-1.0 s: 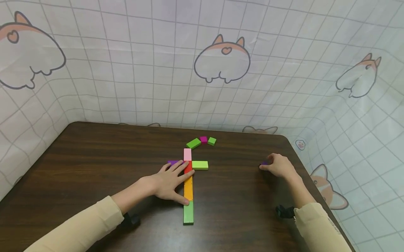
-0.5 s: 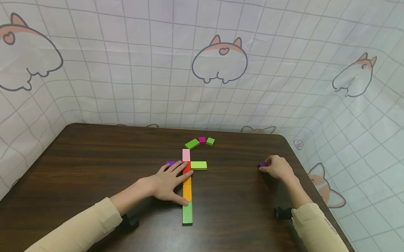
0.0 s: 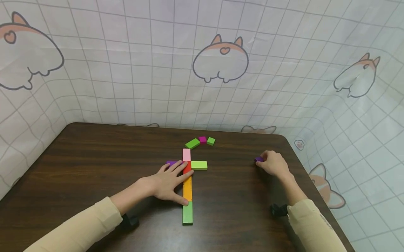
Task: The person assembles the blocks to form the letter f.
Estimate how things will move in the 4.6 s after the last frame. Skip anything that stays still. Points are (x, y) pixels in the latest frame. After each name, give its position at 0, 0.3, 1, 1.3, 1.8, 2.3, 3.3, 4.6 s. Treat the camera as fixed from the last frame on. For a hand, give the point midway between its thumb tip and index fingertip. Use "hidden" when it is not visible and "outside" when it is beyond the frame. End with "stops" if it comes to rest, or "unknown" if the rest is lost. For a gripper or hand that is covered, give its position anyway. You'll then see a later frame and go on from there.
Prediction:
small purple cube block: (258, 160) (251, 155) (235, 147) (230, 146) (223, 145) (220, 143) (217, 141) (217, 141)
right hand: (256, 159) (249, 154) (233, 147) (228, 146) (222, 145) (219, 143) stops

